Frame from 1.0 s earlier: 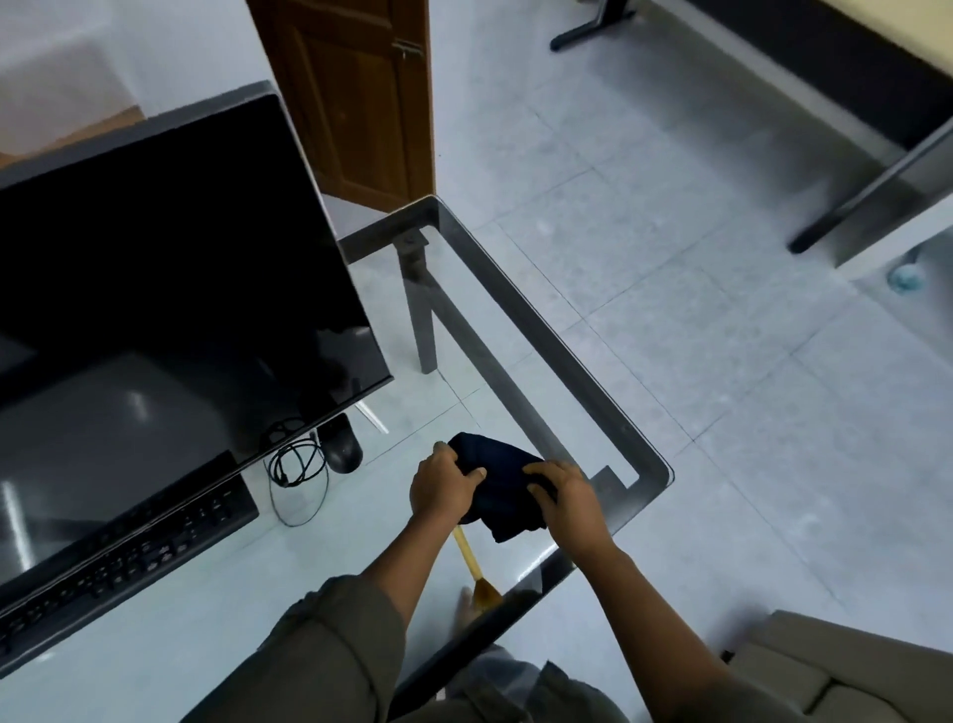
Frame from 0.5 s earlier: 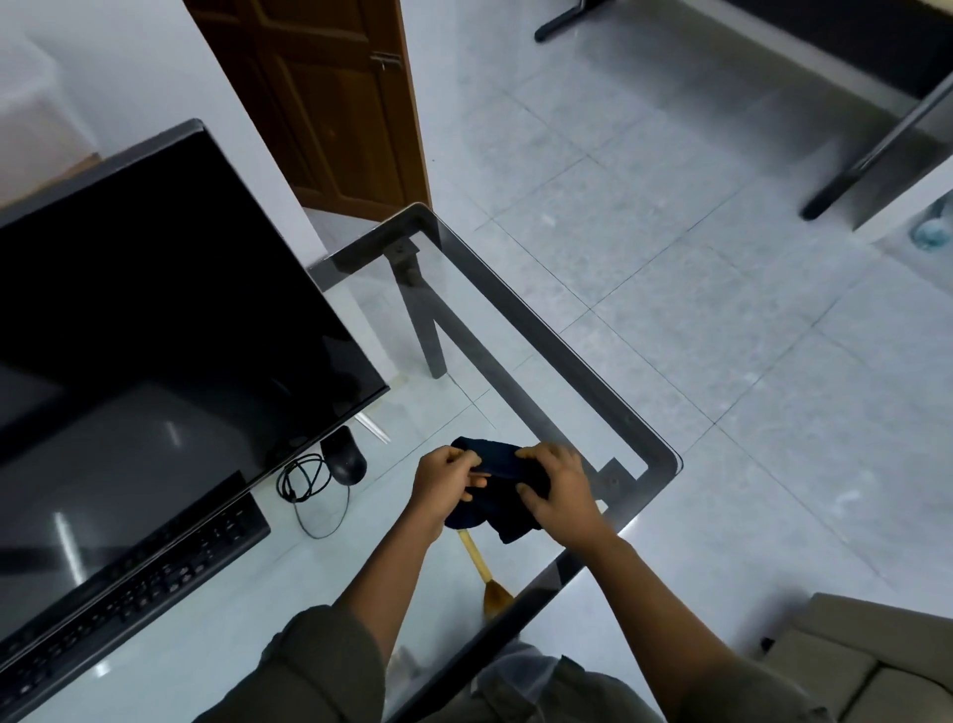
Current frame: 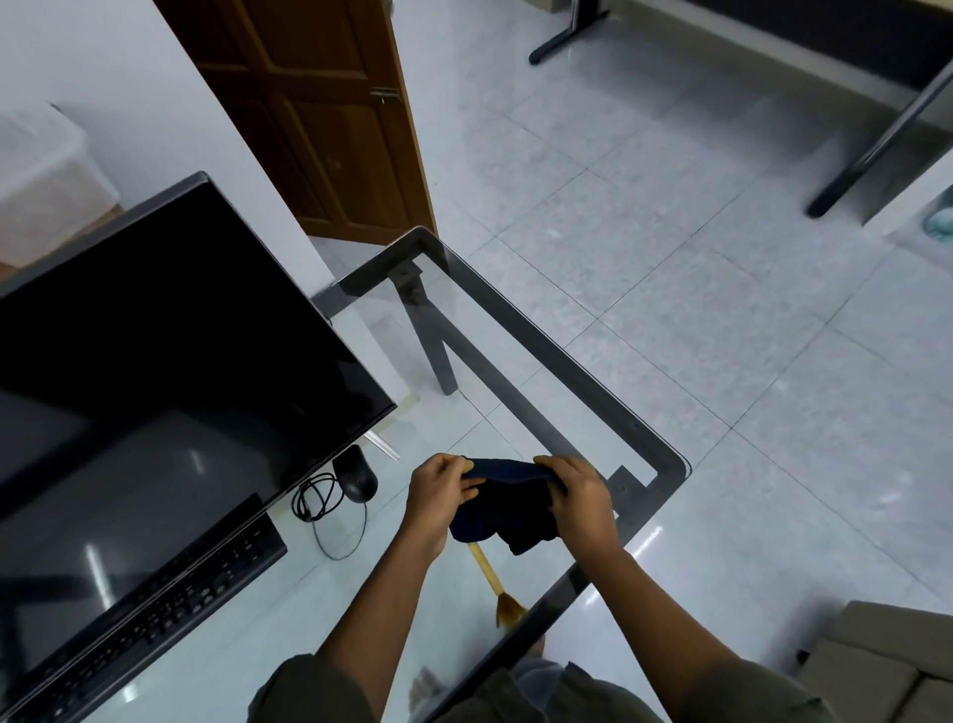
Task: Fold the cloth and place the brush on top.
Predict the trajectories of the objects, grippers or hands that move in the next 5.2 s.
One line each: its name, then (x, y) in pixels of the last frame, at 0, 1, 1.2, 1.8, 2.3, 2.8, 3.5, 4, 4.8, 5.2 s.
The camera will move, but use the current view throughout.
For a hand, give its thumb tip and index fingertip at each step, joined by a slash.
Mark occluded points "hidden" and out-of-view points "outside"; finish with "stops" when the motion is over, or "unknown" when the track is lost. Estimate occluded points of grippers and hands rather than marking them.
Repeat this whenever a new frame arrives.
dark blue cloth: (506, 501) (503, 504) (502, 505) (509, 488) (499, 367) (504, 471) (511, 477) (516, 474) (521, 460) (521, 460)
small yellow-handled brush: (493, 581) (493, 581) (493, 581) (493, 581) (493, 581) (493, 581) (493, 581) (493, 581) (485, 565) (512, 543)
left hand: (462, 467)/(469, 471) (450, 483)/(450, 479) (450, 511)/(449, 521) (478, 434)/(479, 437) (437, 391)/(448, 389) (450, 521)/(457, 530) (533, 428)/(531, 406) (531, 397)/(526, 395) (482, 482)/(476, 432) (476, 491)/(468, 438)
right hand: (548, 478)/(536, 459) (552, 523)/(538, 511) (551, 523)/(533, 514) (547, 466)/(534, 438) (568, 401)/(539, 375) (536, 542)/(532, 537) (555, 518)/(560, 527) (573, 505)/(577, 504) (485, 565)/(491, 544) (513, 568)/(514, 559)

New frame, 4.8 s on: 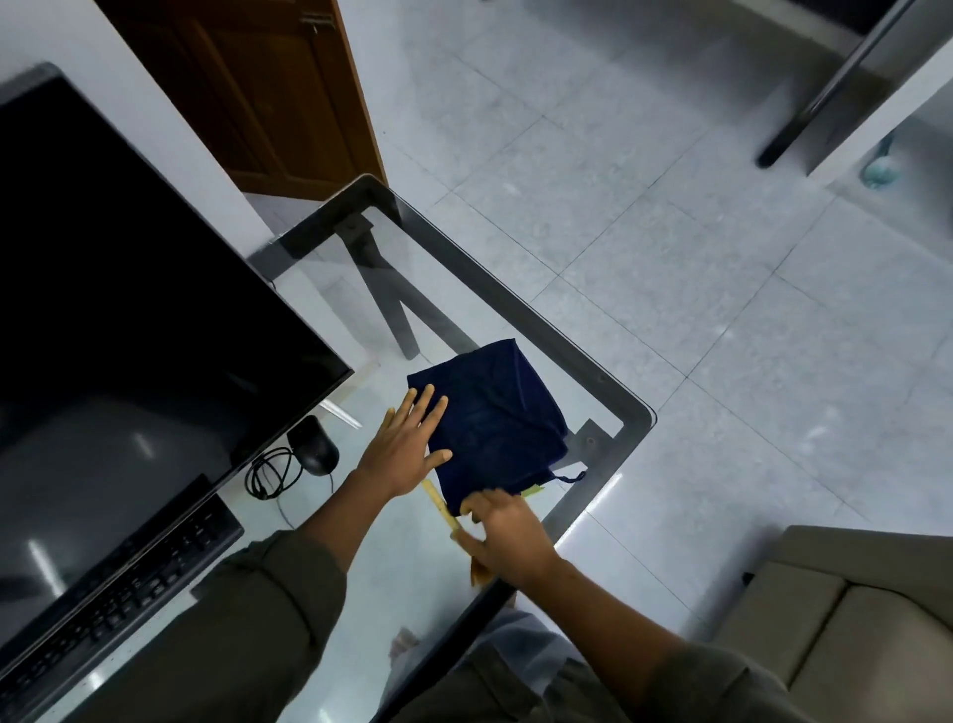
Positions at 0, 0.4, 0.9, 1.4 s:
dark blue cloth: (490, 420) (490, 420) (477, 427) (455, 405)
small yellow-handled brush: (457, 529) (483, 505) (489, 438) (469, 407)
left hand: (449, 447)/(441, 396) (444, 456)/(432, 403) (421, 406)/(399, 404) (393, 395)/(387, 402)
right hand: (456, 529)/(462, 508) (486, 530)/(486, 521) (515, 407)/(531, 384) (494, 356)/(492, 336)

